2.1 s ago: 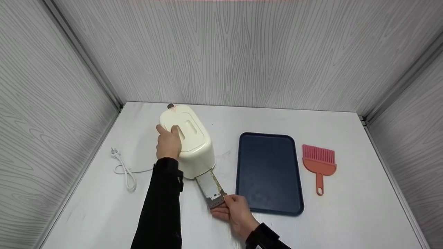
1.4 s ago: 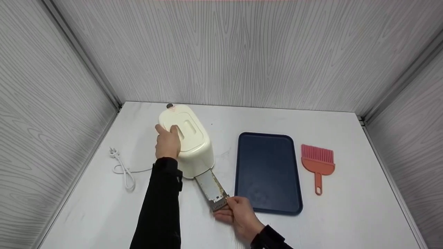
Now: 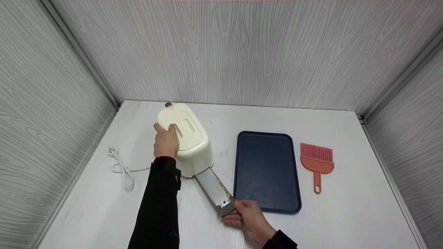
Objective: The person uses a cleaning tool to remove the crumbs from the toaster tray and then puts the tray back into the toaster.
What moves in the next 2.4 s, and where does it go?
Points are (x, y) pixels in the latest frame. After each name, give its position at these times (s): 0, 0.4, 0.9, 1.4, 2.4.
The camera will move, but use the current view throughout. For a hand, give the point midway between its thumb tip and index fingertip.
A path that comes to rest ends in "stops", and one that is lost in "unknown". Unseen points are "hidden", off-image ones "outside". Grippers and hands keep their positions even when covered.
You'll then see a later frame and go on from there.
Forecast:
metal crumb tray: (215, 191) (218, 191) (226, 187) (241, 177) (261, 167)
left hand: (160, 121) (160, 120) (160, 121) (159, 119) (187, 112)
right hand: (229, 200) (233, 201) (241, 197) (255, 188) (271, 180)

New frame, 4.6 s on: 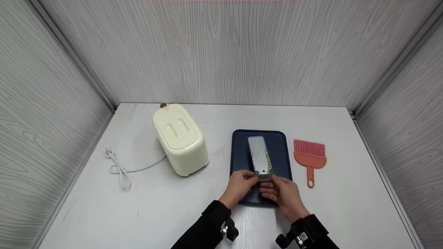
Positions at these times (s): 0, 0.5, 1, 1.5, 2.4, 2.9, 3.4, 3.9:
left hand: (255, 174) (250, 171) (246, 170) (245, 169) (244, 168) (241, 167) (238, 166) (235, 165)
right hand: (267, 172) (264, 177) (259, 180) (255, 180) (250, 179) (249, 182) (277, 178) (311, 171)

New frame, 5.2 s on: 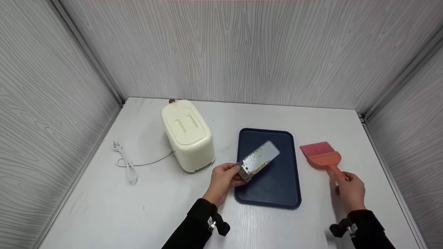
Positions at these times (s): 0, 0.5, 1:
red hand brush: (323, 158) (331, 153) (333, 149)
right hand: (334, 168) (352, 153) (355, 137)

